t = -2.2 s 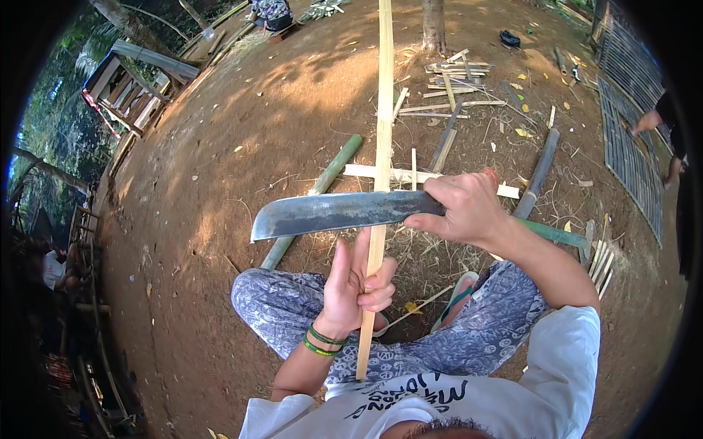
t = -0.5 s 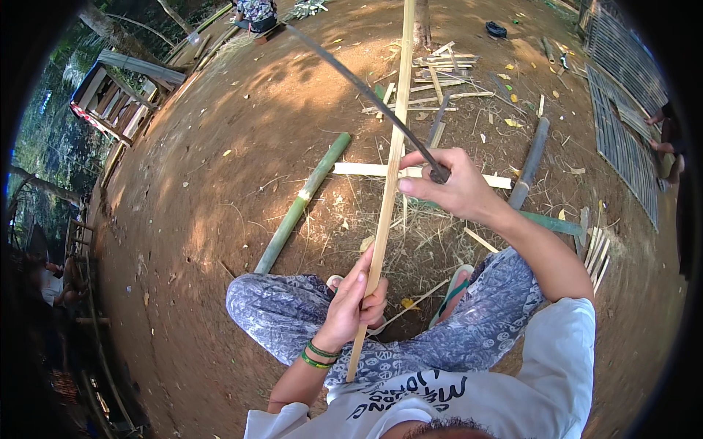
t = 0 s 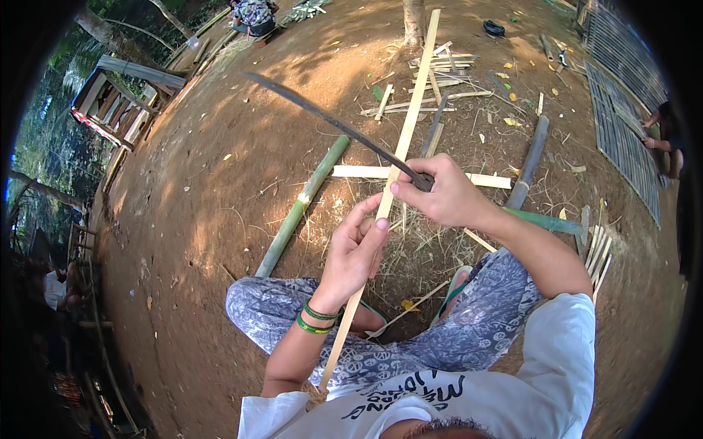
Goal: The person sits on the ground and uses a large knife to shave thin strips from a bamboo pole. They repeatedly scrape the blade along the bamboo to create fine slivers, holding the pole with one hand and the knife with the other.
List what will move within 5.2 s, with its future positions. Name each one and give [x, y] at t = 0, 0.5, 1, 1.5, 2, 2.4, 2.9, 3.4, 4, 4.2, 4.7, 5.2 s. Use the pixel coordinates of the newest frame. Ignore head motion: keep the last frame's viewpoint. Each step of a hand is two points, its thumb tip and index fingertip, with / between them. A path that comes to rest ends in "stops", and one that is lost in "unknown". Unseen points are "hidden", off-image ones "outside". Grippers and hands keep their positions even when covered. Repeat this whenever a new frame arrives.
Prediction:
large steel machete: [351, 134] [335, 152] [434, 77] [395, 84] [346, 151] [337, 179] [346, 224] [384, 98] [333, 217] [331, 211] [332, 215] [376, 108]
long pale bamboo strip: [388, 198] [389, 198] [379, 196] [375, 190] [363, 185] [370, 176] [360, 187] [359, 205] [368, 194] [366, 188] [364, 191] [364, 218]
left hand: [384, 223]/[385, 200] [376, 245]/[373, 219] [359, 274]/[356, 254] [359, 228]/[369, 201] [349, 207]/[364, 179] [350, 218]/[364, 189] [335, 244]/[361, 243] [330, 285]/[346, 254] [340, 231]/[371, 227] [347, 227]/[373, 229] [346, 240]/[365, 215] [334, 291]/[354, 261]
right hand: [395, 189]/[405, 193] [399, 197]/[408, 197] [424, 130]/[422, 133] [405, 159]/[411, 169] [391, 188]/[416, 186] [385, 205]/[423, 191] [385, 236]/[422, 205] [421, 148]/[445, 158] [378, 241]/[392, 195] [379, 235]/[392, 189] [382, 229]/[394, 189] [429, 142]/[439, 134]

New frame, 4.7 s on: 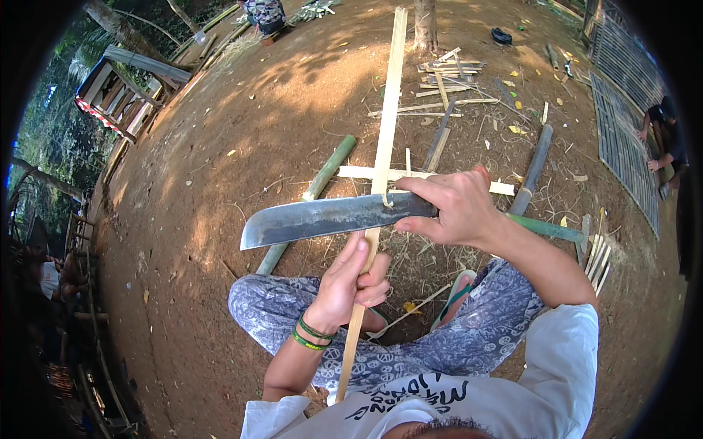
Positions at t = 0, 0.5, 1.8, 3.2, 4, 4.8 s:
large steel machete: [346, 214] [393, 109] [484, 75] [387, 109] [351, 227] [393, 95]
long pale bamboo strip: [379, 191] [377, 218] [407, 240] [397, 230] [387, 214] [374, 241]
left hand: [359, 240]/[379, 215] [345, 291]/[365, 261] [377, 307]/[379, 294] [340, 236]/[395, 213] [351, 212]/[381, 183] [356, 246]/[368, 213]
right hand: [397, 230]/[408, 190] [445, 145]/[454, 138] [452, 134]/[458, 141] [425, 173]/[448, 168] [397, 239]/[432, 211] [448, 149]/[461, 163]

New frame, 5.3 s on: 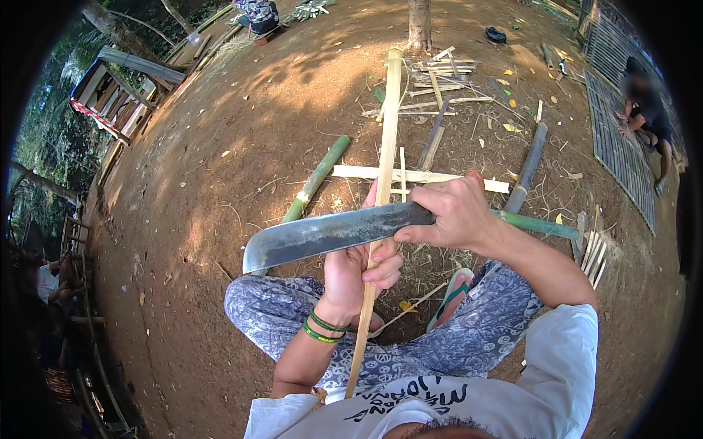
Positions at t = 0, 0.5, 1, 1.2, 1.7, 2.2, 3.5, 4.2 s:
large steel machete: [346, 228] [352, 217] [453, 55] [349, 178] [346, 203] [343, 228] [347, 189] [359, 186]
long pale bamboo strip: [380, 214] [374, 231] [371, 241] [372, 233] [384, 229] [383, 233] [382, 244] [373, 253]
left hand: [323, 211]/[375, 189] [323, 235]/[387, 214] [355, 270]/[367, 236] [361, 228]/[366, 194] [357, 218]/[400, 212] [377, 221]/[376, 186] [375, 218]/[389, 189] [370, 236]/[379, 208]
right hand: [396, 241]/[428, 214] [402, 229]/[437, 201] [481, 108]/[471, 145] [413, 205]/[436, 197] [397, 223]/[431, 204] [394, 241]/[432, 213] [398, 210]/[433, 196] [405, 204]/[442, 190]

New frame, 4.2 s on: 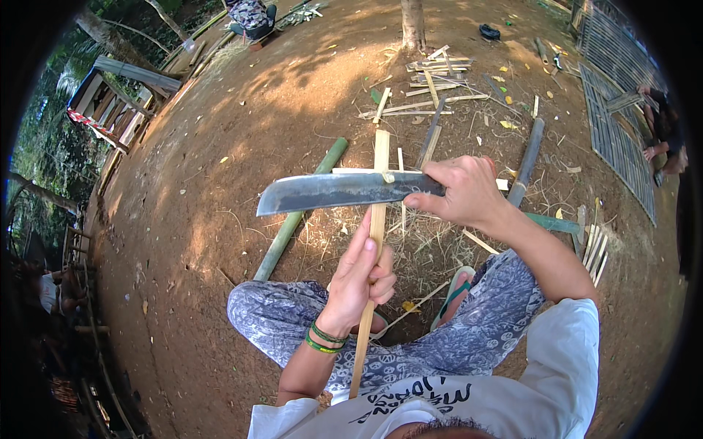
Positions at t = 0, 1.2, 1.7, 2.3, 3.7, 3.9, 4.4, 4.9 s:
large steel machete: [357, 189] [350, 211] [369, 131] [370, 149] [351, 212] [350, 202] [350, 213] [394, 109]
long pale bamboo strip: [373, 255] [375, 253] [374, 280] [382, 282] [373, 264] [376, 266] [374, 273] [378, 278]
left hand: [369, 238]/[377, 209] [334, 222]/[394, 206] [344, 257]/[377, 227] [393, 253]/[390, 222] [362, 221]/[390, 214] [371, 221]/[398, 216] [376, 239]/[389, 212] [380, 240]/[385, 212]
right hand: [403, 204]/[440, 189] [399, 226]/[434, 203] [421, 162]/[449, 171] [402, 201]/[416, 205] [395, 231]/[416, 191] [395, 223]/[417, 184] [397, 226]/[419, 188] [416, 170]/[427, 188]

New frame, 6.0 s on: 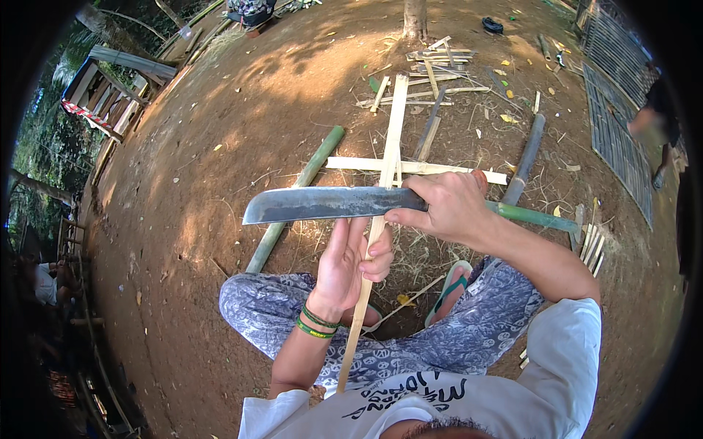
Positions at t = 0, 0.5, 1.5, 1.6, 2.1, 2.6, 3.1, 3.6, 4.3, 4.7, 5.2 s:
large steel machete: [343, 202] [339, 214] [340, 173] [337, 211] [340, 220] [345, 206] [359, 142] [347, 176] [393, 96] [381, 108] [445, 81]
long pale bamboo strip: [377, 228] [372, 248] [367, 251] [369, 251] [367, 265] [367, 275] [361, 279] [371, 279] [370, 284] [371, 279] [363, 287]
left hand: [337, 212]/[376, 192] [360, 211]/[378, 192] [354, 219]/[375, 196] [358, 216]/[381, 207] [361, 215]/[368, 184] [359, 228]/[379, 212] [350, 228]/[366, 203] [364, 236]/[383, 204] [376, 235]/[389, 209] [376, 220]/[407, 218] [376, 231]/[383, 241]
right hand: [392, 218]/[419, 197] [387, 233]/[417, 213] [401, 203]/[422, 200] [389, 228]/[419, 214] [387, 236]/[422, 217] [394, 223]/[426, 206] [409, 172]/[425, 182] [399, 194]/[420, 187] [425, 158]/[437, 163] [412, 179]/[413, 170] [433, 149]/[435, 123]

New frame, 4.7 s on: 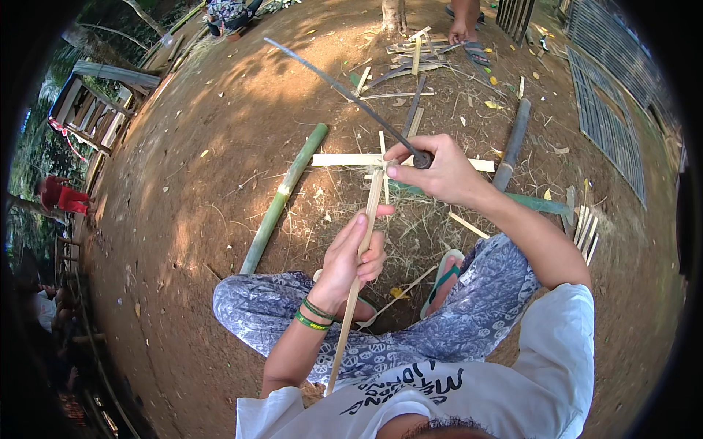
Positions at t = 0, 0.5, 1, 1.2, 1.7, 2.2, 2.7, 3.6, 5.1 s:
large steel machete: [357, 102] [420, 70] [449, 67] [480, 47] [439, 77] [470, 101] [463, 118] [469, 129] [296, 255]
long pale bamboo strip: [358, 274] [351, 283] [377, 266] [373, 262] [239, 365] [256, 341] [269, 328] [272, 328] [328, 234]
left hand: [359, 215]/[390, 211] [359, 226]/[368, 235] [373, 283]/[384, 287] [342, 335]/[355, 340] [240, 368]/[241, 361] [251, 336]/[249, 334] [280, 335]/[271, 336] [272, 331]/[281, 332] [312, 280]/[324, 248]
right hand: [392, 171]/[394, 162] [412, 139]/[412, 113] [419, 118]/[420, 95] [447, 78]/[447, 72] [456, 112]/[463, 97] [491, 133]/[493, 118] [494, 140]/[493, 123] [489, 146]/[486, 127] [347, 287]/[362, 236]

